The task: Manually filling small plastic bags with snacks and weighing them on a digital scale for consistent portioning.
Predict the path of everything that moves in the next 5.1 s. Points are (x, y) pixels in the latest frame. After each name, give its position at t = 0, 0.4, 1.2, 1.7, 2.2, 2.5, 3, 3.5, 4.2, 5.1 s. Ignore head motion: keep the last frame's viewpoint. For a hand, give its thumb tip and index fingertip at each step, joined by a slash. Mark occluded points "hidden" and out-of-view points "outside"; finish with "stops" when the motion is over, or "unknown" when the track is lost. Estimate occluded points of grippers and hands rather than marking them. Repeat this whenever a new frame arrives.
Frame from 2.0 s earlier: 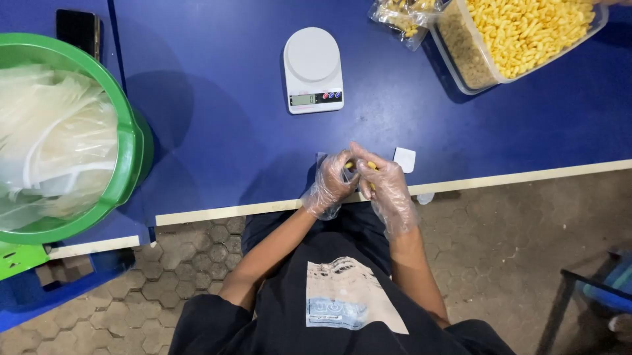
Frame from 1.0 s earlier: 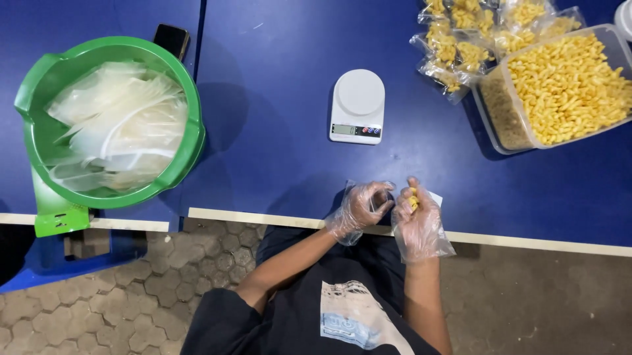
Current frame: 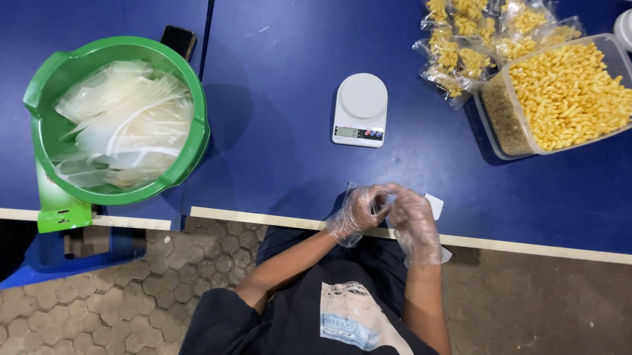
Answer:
handful of yellow snacks: (414, 198) (415, 196) (418, 200) (399, 200) (396, 203) (398, 203) (406, 206) (401, 203) (408, 202) hidden
right hand: (391, 189)/(389, 184) (423, 191)/(421, 185) (426, 188)/(419, 184) (398, 190)/(397, 182) (378, 192)/(380, 187) (380, 192)/(384, 186) (409, 196)/(406, 186) (385, 196)/(385, 187) (421, 191)/(414, 181) (386, 196)/(383, 183)

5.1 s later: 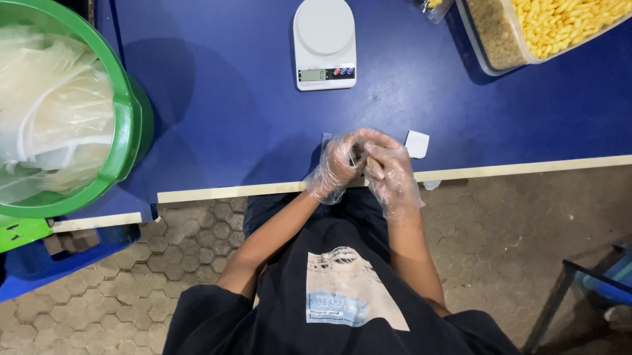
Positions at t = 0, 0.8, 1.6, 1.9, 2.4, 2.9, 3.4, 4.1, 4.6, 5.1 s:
small clear plastic snack bag: (355, 154) (355, 152) (356, 150) (357, 151) (354, 154) (356, 149) (345, 158) (380, 165) (376, 137) (390, 113)
handful of yellow snacks: hidden (385, 152) (399, 149) (390, 142) (393, 144) (396, 145) hidden hidden hidden hidden
left hand: (371, 148)/(370, 141) (375, 147)/(370, 138) (373, 146)/(372, 135) (373, 145)/(371, 134) (370, 149)/(367, 141) (372, 145)/(371, 134) (366, 148)/(363, 133) (408, 177)/(414, 134) (399, 149)/(393, 127) (411, 122)/(409, 100)
right hand: (366, 142)/(361, 127) (385, 147)/(381, 125) (414, 123)/(403, 116) (398, 140)/(388, 117) (351, 146)/(352, 129) (402, 144)/(398, 120) (353, 156)/(347, 138) (356, 186)/(381, 172) outside outside

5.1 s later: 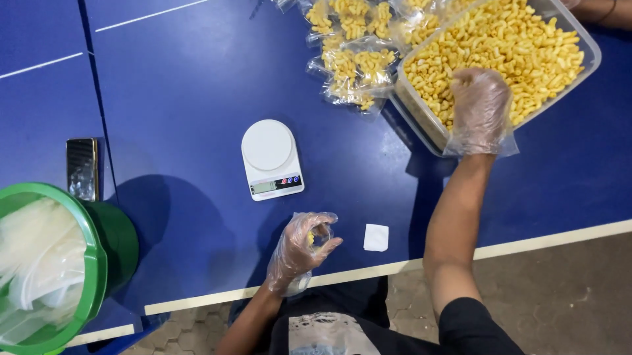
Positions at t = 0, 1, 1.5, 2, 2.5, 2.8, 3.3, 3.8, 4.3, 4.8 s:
small clear plastic snack bag: (318, 235) (316, 278) (300, 307) (285, 292) (279, 283) (282, 283) (287, 283) (277, 293) (272, 299) (259, 286)
handful of yellow snacks: hidden (376, 248) (324, 302) (343, 268) (329, 250) (318, 254) (311, 273) (296, 287) (286, 289) (305, 275)
left hand: (342, 239)/(333, 222) (338, 279)/(329, 264) (327, 306)/(318, 291) (309, 295)/(301, 279) (302, 284)/(293, 270) (306, 287)/(298, 272) (308, 290)/(299, 274) (301, 297)/(292, 282) (296, 298)/(287, 282) (280, 284)/(271, 270)
right hand: (462, 83)/(454, 77) (376, 242)/(371, 227) (315, 302)/(307, 289) (339, 244)/(332, 236) (330, 246)/(329, 227) (321, 251)/(317, 239) (311, 270)/(305, 257) (289, 287)/(284, 277) (290, 284)/(286, 279) (309, 262)/(292, 258)

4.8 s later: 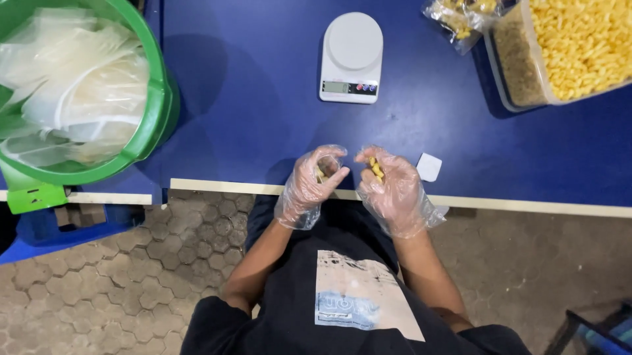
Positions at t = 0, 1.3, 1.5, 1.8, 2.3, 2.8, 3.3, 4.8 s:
small clear plastic snack bag: (326, 170) (356, 177) (359, 178) (374, 198) (388, 210) (364, 170) (363, 195) (345, 156)
handful of yellow snacks: (376, 170) (390, 178) (385, 186) (406, 201) (441, 225) (407, 188) hidden hidden
left hand: (349, 172)/(344, 156) (377, 187)/(374, 170) (382, 184)/(376, 172) (393, 197)/(389, 182) (403, 207)/(403, 181) (381, 183)/(377, 162) (380, 203)/(379, 182) (370, 170)/(363, 144)
right hand: (384, 158)/(367, 150) (391, 169)/(384, 148) (382, 170)/(375, 144) (385, 189)/(377, 175) (441, 204)/(428, 194) (418, 182)/(399, 164) (371, 189)/(367, 169) (414, 171)/(413, 158)

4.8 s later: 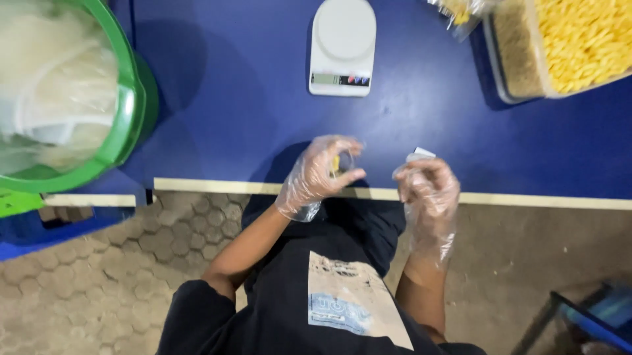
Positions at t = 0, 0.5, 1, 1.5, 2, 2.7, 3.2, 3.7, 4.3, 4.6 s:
small clear plastic snack bag: (341, 163) (370, 35) (378, 32) (378, 32) (378, 32) (395, 53) (390, 68) (406, 73) (379, 150) (361, 178)
handful of yellow snacks: hidden hidden hidden hidden hidden hidden hidden hidden (595, 35) (433, 145)
left hand: (367, 176)/(360, 149) (388, 41)/outside (360, 105)/(325, 13) (229, 125)/(197, 106) (401, 72)/outside (401, 71)/(413, 23) (395, 99)/(404, 57) (405, 104)/(418, 58) (388, 159)/(390, 122) (372, 183)/(372, 145)
right hand: (412, 176)/(411, 162) (387, 167)/(381, 159) (420, 175)/(416, 166) (271, 194)/(275, 184) (356, 175)/(361, 169) (575, 65)/(586, 60) (534, 45)/(539, 48) (565, 33)/(572, 26) (614, 34)/(612, 31) (438, 139)/(441, 136)

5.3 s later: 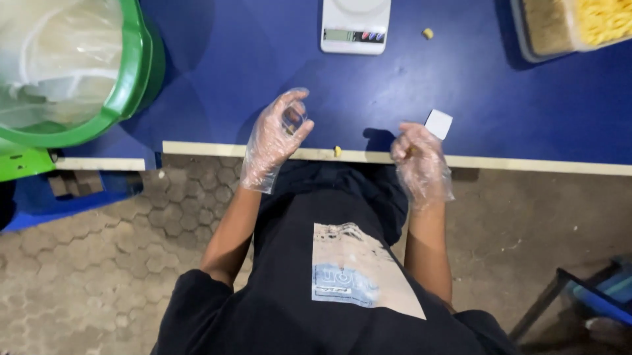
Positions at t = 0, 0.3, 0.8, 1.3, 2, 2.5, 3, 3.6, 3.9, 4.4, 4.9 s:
small clear plastic snack bag: (293, 117) (304, 122) (316, 127) (312, 124) (308, 120) (306, 123) (301, 127) (314, 124) (312, 125) (308, 128) (315, 123)
left hand: (313, 124)/(306, 94) (324, 128)/(318, 101) (334, 127)/(331, 105) (331, 124)/(327, 103) (327, 119)/(322, 100) (325, 121)/(321, 103) (319, 125)/(318, 105) (330, 124)/(330, 104) (328, 125)/(328, 103) (329, 129)/(324, 106) (336, 124)/(332, 100)
right hand: (409, 132)/(404, 126) (359, 142)/(355, 149) (321, 150)/(333, 146) (366, 74)/(390, 89) (421, 19)/(430, 30) (423, 26)/(437, 32) (455, 32)/(456, 38) (502, 64)/(487, 71) (402, 43)/(423, 45) (398, 35)/(420, 67) (512, 17)/(469, 37)

